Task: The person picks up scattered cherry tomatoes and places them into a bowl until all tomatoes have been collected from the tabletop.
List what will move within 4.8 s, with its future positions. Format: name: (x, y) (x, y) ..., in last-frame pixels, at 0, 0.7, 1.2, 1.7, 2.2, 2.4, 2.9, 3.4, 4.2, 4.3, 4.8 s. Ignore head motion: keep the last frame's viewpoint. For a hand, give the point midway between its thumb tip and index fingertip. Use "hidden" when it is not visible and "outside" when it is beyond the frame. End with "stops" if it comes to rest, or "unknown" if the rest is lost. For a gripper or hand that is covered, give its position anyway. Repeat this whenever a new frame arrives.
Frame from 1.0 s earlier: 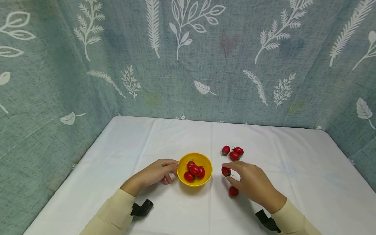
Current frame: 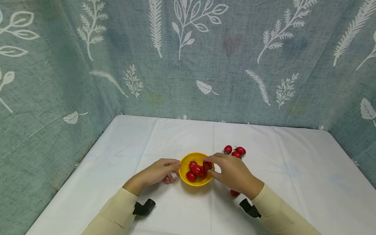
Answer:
red cherry tomato: (234, 193) (234, 193) (234, 193) (234, 193) (234, 193) (234, 193) (235, 192) (234, 191) (222, 174) (218, 173) (209, 167)
right hand: (199, 167) (193, 166) (194, 166) (207, 170) (224, 183) (226, 188) (228, 192) (227, 192) (214, 177) (211, 175) (201, 169)

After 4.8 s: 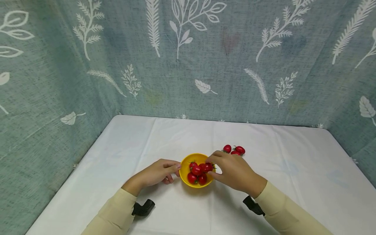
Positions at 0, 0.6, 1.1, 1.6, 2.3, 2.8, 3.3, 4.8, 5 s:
right hand: (200, 169) (197, 171) (196, 171) (205, 165) (218, 157) (223, 156) (226, 157) (223, 161) (222, 160)

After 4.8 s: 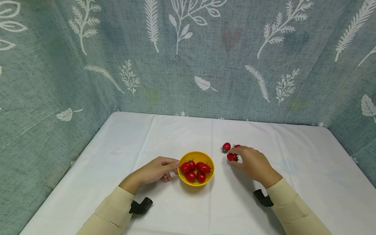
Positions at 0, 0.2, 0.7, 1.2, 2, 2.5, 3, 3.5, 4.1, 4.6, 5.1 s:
red cherry tomato: (232, 157) (231, 157) (227, 156) (221, 159) (200, 170) (196, 174) (196, 176) stops
right hand: (222, 159) (222, 159) (218, 158) (212, 160) (194, 172) (189, 176) (188, 178) (189, 177) (193, 171) (204, 159) (218, 151)

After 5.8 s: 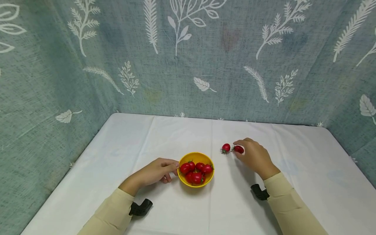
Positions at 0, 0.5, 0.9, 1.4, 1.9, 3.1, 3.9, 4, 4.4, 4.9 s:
red cherry tomato: (239, 149) (238, 150) (238, 151) (238, 153) (236, 150) (220, 151) (203, 165) (202, 166) (199, 168) (197, 169)
right hand: (228, 149) (228, 151) (228, 152) (228, 153) (227, 152) (211, 153) (195, 167) (194, 168) (192, 169) (190, 170)

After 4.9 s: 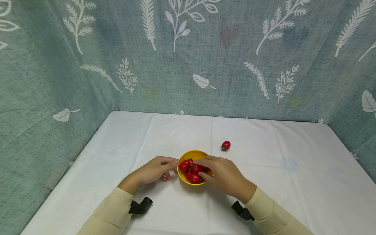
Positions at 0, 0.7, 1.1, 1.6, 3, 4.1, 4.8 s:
red cherry tomato: (226, 145) (226, 145) (226, 145) (226, 145) (226, 146) (225, 154) hidden
right hand: (190, 169) (191, 168) (196, 162) (204, 154) (217, 148) (217, 156) unknown

